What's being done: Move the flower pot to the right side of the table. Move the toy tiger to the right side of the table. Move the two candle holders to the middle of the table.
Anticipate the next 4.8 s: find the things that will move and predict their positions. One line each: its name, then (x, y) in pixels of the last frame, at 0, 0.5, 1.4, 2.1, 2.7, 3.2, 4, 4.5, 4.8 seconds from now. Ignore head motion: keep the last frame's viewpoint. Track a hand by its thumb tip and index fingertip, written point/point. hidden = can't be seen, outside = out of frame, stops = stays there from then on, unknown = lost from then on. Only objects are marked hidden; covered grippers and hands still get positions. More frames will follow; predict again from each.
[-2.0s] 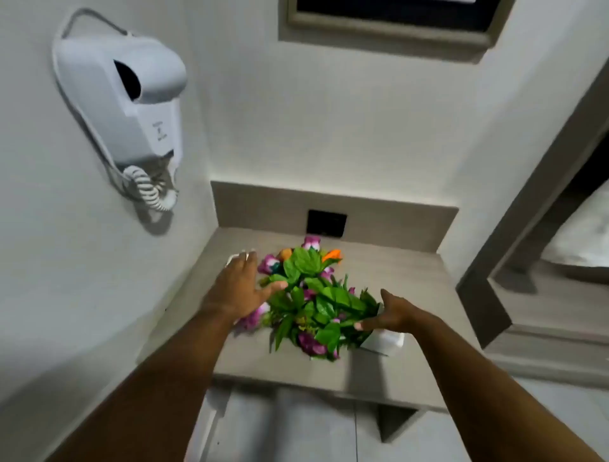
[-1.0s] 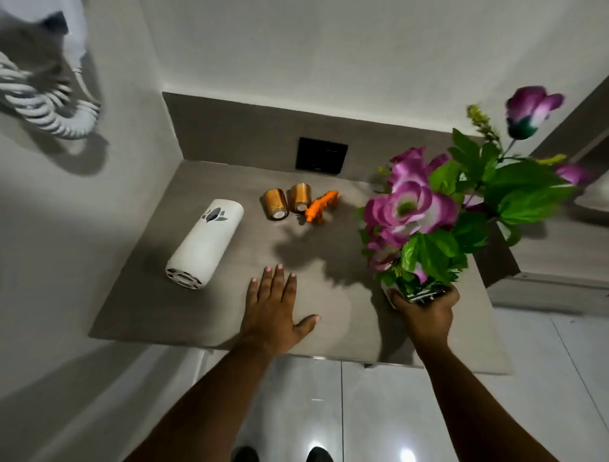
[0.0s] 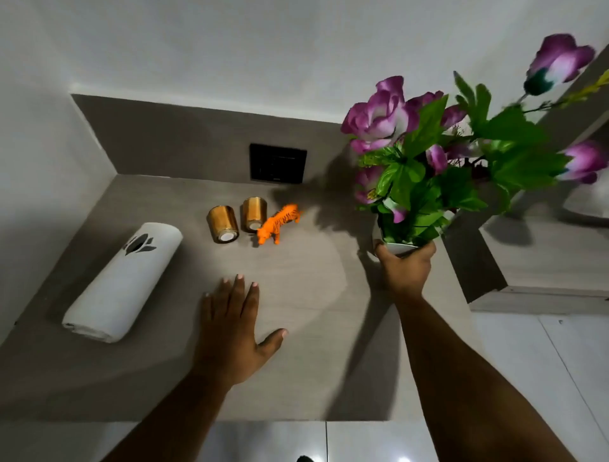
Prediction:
white pot of purple flowers: (419, 191) (426, 165) stops
orange toy tiger: (277, 223) (277, 223) (277, 223) (275, 225) (353, 216) stops
gold candle holder: (223, 224) (223, 224) (223, 224) (223, 224) (223, 224) (223, 224) (241, 192) stops
gold candle holder: (254, 213) (254, 213) (254, 213) (254, 213) (254, 213) (254, 213) (298, 196) stops
left hand: (281, 333)/(253, 292) (291, 320)/(264, 281) (293, 315)/(263, 278) (295, 315)/(263, 274) (293, 309)/(263, 271) (266, 281)/(246, 257) (252, 201)/(233, 183) (261, 212)/(234, 181) (199, 226)/(173, 197)
right hand: (378, 243)/(419, 234) (390, 220)/(427, 211) (342, 229)/(360, 229) (280, 207)/(286, 222) (359, 202)/(364, 213) (297, 206)/(303, 219) (286, 200)/(307, 192) (285, 208)/(311, 196) (262, 256)/(291, 237)

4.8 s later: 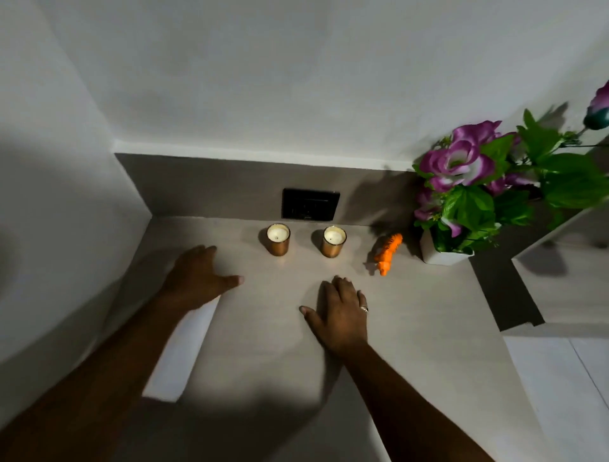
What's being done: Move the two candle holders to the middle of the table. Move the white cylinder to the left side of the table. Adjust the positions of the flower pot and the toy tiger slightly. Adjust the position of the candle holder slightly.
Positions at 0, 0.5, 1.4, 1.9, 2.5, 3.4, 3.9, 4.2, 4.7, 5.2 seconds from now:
gold candle holder: (278, 239) (278, 239) (278, 239) (278, 239) (278, 239) (278, 239) (278, 239) (278, 239) (282, 223) (281, 225)
gold candle holder: (333, 241) (333, 241) (333, 241) (333, 241) (333, 241) (333, 241) (333, 241) (333, 241) (336, 227) (333, 228)
white cylinder with leaf emblem: (186, 338) (182, 324) (149, 213) stops
left hand: (242, 278)/(214, 246) (211, 309)/(182, 297) (179, 215)/(128, 208) (291, 333)/(273, 298) (290, 326)/(270, 290) (290, 324)/(271, 291) (290, 323)/(270, 289) (288, 269)/(260, 246) (295, 230)/(277, 218) (236, 284)/(212, 261)
right hand: (303, 305)/(328, 280) (295, 318)/(323, 282) (290, 311)/(319, 275) (336, 323)/(357, 307) (424, 249)/(469, 244) (393, 244)/(403, 252) (392, 231)/(403, 243) (322, 245)/(353, 232) (322, 234)/(341, 226) (292, 294)/(319, 270)

